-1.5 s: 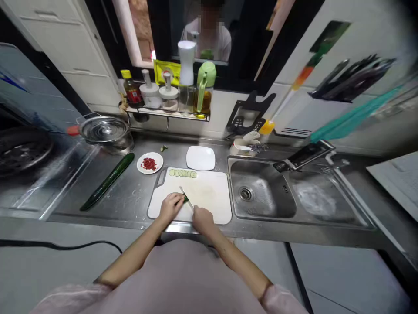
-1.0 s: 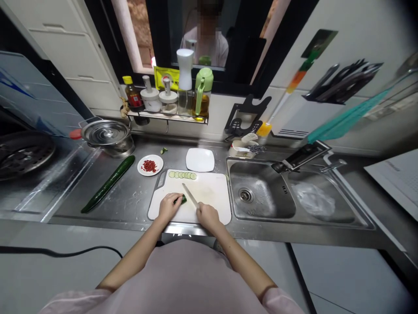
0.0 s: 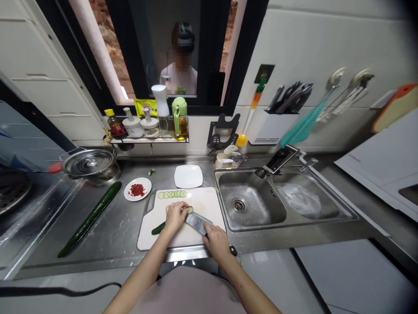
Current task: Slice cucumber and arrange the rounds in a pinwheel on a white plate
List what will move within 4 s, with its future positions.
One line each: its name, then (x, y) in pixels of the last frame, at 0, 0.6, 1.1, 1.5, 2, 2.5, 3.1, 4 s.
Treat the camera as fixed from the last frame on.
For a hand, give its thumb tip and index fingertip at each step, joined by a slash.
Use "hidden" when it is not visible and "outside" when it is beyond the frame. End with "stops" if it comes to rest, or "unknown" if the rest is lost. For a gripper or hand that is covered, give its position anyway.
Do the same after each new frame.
kitchen knife with black handle: (199, 224) (205, 220) (205, 220) (205, 212) (199, 210) (202, 210) (204, 211) (207, 210)
short cut cucumber piece: (161, 229) (161, 229) (161, 229) (161, 229) (165, 221) (145, 201) (146, 202) (143, 205)
round cucumber slice: (189, 209) (185, 194) stops
left hand: (188, 208)/(188, 208) (183, 193)/(183, 194) (184, 191)/(184, 193) (179, 200)/(181, 199) (169, 224)/(171, 211) (151, 203)/(147, 193) (152, 203)/(146, 194) (181, 196)/(182, 192)
right hand: (206, 236)/(204, 223) (214, 234)/(212, 223) (214, 233)/(212, 223) (211, 226)/(212, 219) (205, 223)/(206, 217) (206, 224)/(209, 218) (208, 225)/(211, 219) (212, 225)/(213, 218)

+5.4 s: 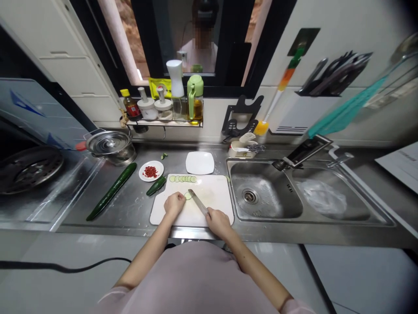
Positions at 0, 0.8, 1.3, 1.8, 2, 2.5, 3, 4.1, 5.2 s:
kitchen knife with black handle: (200, 204) (196, 206) (195, 206) (195, 206) (197, 208) (196, 207) (202, 211) (206, 204) (218, 207)
round cucumber slice: (188, 195) (188, 195) (188, 195) (188, 195) (187, 195) (188, 196) (188, 195) (173, 185) (172, 186)
left hand: (183, 197)/(183, 198) (186, 197)/(185, 193) (186, 198)/(185, 193) (186, 197)/(185, 193) (186, 197)/(185, 193) (186, 197)/(185, 193) (185, 197)/(186, 193) (169, 185)/(170, 184) (193, 178)/(192, 176)
right hand: (208, 214)/(208, 215) (206, 219)/(204, 218) (204, 218)/(202, 217) (204, 218)/(202, 217) (206, 222)/(204, 220) (206, 220)/(203, 219) (211, 223)/(210, 224) (214, 216)/(212, 218) (224, 220)/(222, 220)

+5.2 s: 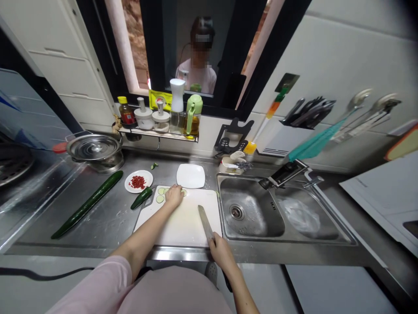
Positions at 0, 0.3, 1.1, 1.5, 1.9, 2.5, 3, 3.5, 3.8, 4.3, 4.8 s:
kitchen knife with black handle: (206, 224) (208, 225) (200, 222) (191, 225) (188, 224) (185, 222) stops
round cucumber slice: (184, 193) (183, 193) (177, 210) stops
left hand: (182, 191)/(181, 189) (183, 191)/(183, 190) (177, 208)/(179, 206) (171, 205)/(173, 202) (172, 207)/(175, 206) (172, 207)/(175, 206) (173, 207)/(175, 206) (174, 208)/(174, 206) stops
right hand: (211, 238)/(210, 239) (214, 239)/(211, 239) (207, 235)/(206, 237) (199, 236)/(199, 237) (197, 236)/(197, 236) (195, 236)/(194, 234) (193, 235)/(191, 231) stops

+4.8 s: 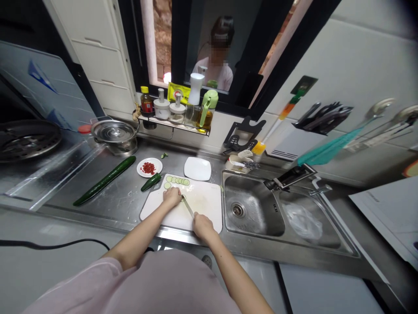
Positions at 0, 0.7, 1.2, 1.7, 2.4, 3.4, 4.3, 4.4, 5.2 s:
kitchen knife with black handle: (189, 208) (193, 214) (203, 213) (199, 212) (203, 211) (199, 206) (194, 206) (194, 205) (192, 203)
round cucumber slice: (182, 198) (183, 197) (178, 197) (166, 187) stops
round cucumber slice: (187, 182) (187, 182) (187, 182) (187, 182) (187, 182) (186, 195) stops
left hand: (181, 197)/(180, 195) (179, 198)/(181, 194) (174, 197)/(177, 195) (163, 186)/(164, 186) (183, 185)/(183, 181) (184, 191)/(183, 192) stops
right hand: (196, 221)/(194, 218) (201, 227)/(199, 227) (207, 224)/(206, 226) (204, 223)/(203, 226) (208, 223)/(206, 224) (205, 217)/(204, 219) (201, 218)/(199, 218) (201, 217)/(199, 216) (201, 215)/(197, 214)

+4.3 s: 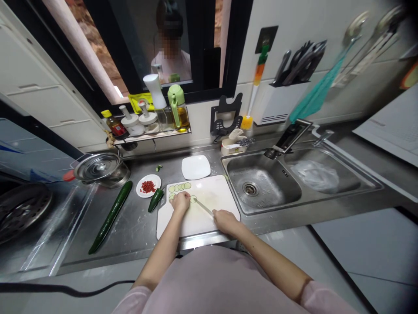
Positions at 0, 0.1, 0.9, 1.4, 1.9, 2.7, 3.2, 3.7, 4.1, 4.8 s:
kitchen knife with black handle: (205, 208) (204, 206) (202, 205) (201, 204) (202, 205) (202, 205) (209, 210) (214, 207) stops
round cucumber slice: (193, 199) (193, 199) (193, 199) (193, 199) (193, 199) (193, 199) (194, 199) (191, 201) (175, 203) (173, 203)
left hand: (188, 197)/(190, 197) (188, 197)/(190, 197) (188, 197)/(190, 197) (188, 197)/(190, 197) (188, 196)/(189, 197) (188, 197)/(190, 197) (189, 196)/(190, 198) (190, 200)/(189, 200) (172, 202)/(172, 201) (179, 194)/(179, 192)

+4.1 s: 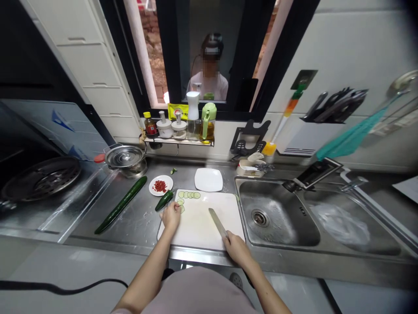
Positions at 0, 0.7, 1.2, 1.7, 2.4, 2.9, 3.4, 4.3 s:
kitchen knife with black handle: (218, 224) (219, 224) (219, 224) (220, 225) (216, 225) (213, 228) (212, 225) (208, 219)
round cucumber slice: (197, 195) (197, 195) (198, 195) (200, 201) (200, 212) stops
left hand: (179, 207)/(179, 206) (187, 201)/(188, 199) (196, 196)/(196, 193) (197, 201)/(197, 199) (195, 208)/(196, 208) stops
right hand: (225, 237)/(225, 237) (226, 237)/(225, 238) (226, 237)/(225, 239) (226, 237)/(224, 239) (224, 237)/(224, 236) (222, 238)/(221, 238) (222, 237)/(220, 236) (217, 230)/(216, 229)

